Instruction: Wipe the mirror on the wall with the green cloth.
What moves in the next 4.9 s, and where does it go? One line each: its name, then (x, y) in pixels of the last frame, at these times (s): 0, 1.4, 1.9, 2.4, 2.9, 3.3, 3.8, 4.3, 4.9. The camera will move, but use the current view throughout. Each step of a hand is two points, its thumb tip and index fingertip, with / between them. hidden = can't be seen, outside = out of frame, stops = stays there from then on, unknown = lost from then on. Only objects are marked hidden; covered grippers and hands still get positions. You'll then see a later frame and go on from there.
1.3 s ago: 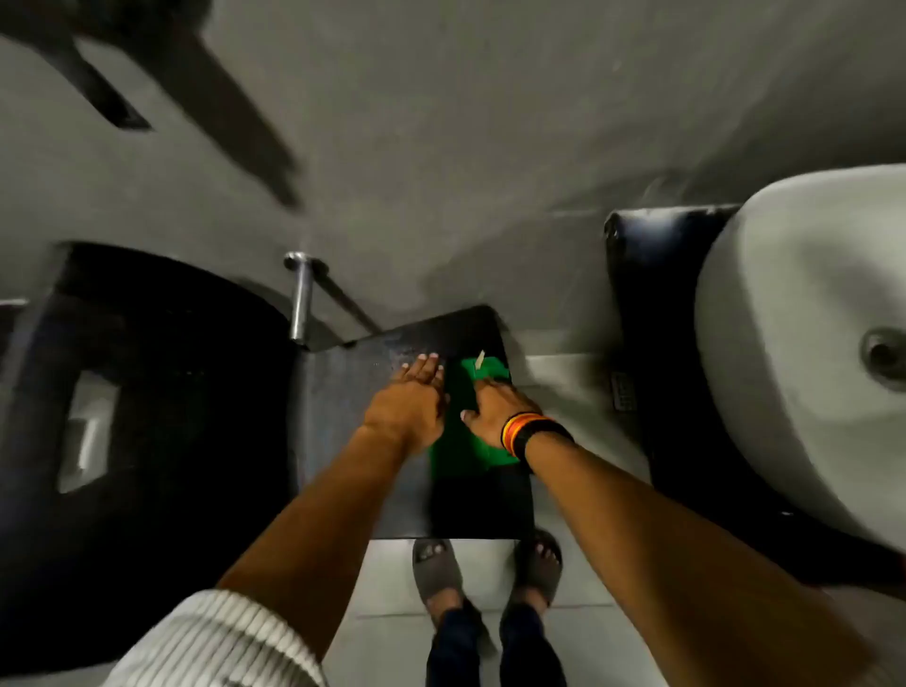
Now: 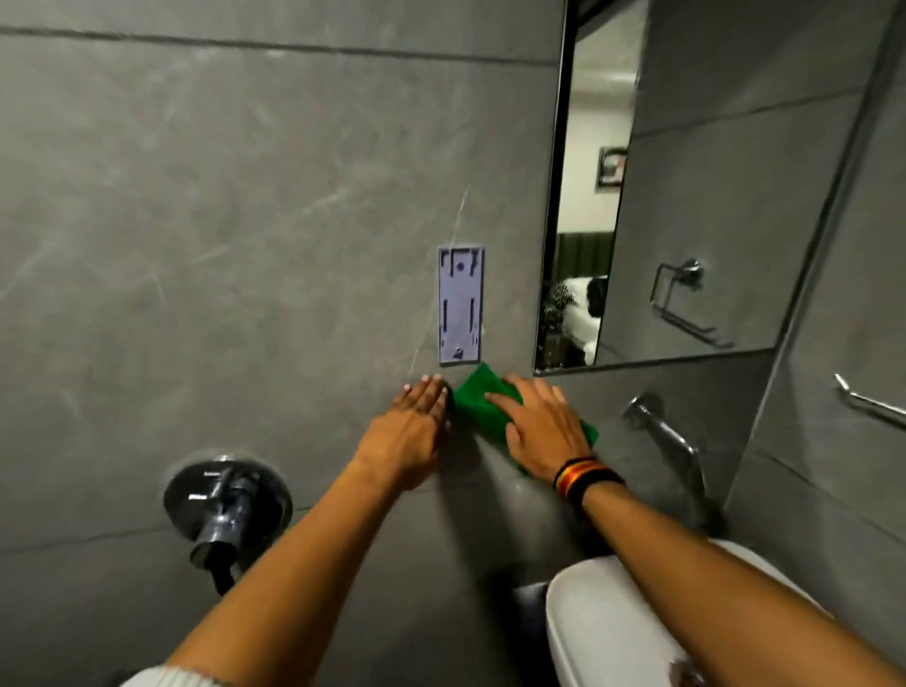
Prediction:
green cloth: (512, 416) outside outside (780, 248) (678, 318) (610, 248) outside (592, 308) (497, 426)
left hand: (446, 415)/(443, 377) (430, 280)/(446, 233) (441, 270)/(447, 233) (429, 280)/(445, 232) (424, 278)/(446, 229) (429, 281)/(448, 232) (427, 276)/(450, 228) (432, 289)/(436, 243) (430, 446)/(427, 401)
right hand: (516, 432)/(493, 399) outside outside (769, 233)/(806, 236) (662, 317)/(698, 313) (585, 238)/(634, 218) outside (599, 329)/(591, 280) (505, 427)/(491, 388)

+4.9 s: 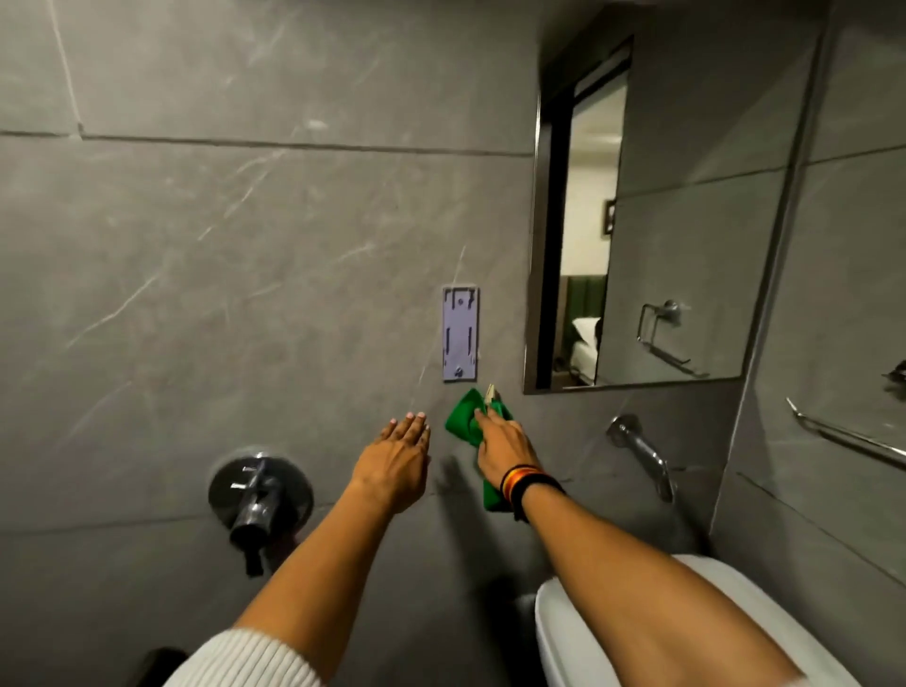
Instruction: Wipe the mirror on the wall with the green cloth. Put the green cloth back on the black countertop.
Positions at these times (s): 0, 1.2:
green cloth: (484, 439) outside
left hand: (427, 450)/(426, 415) outside
right hand: (490, 439)/(481, 408) outside

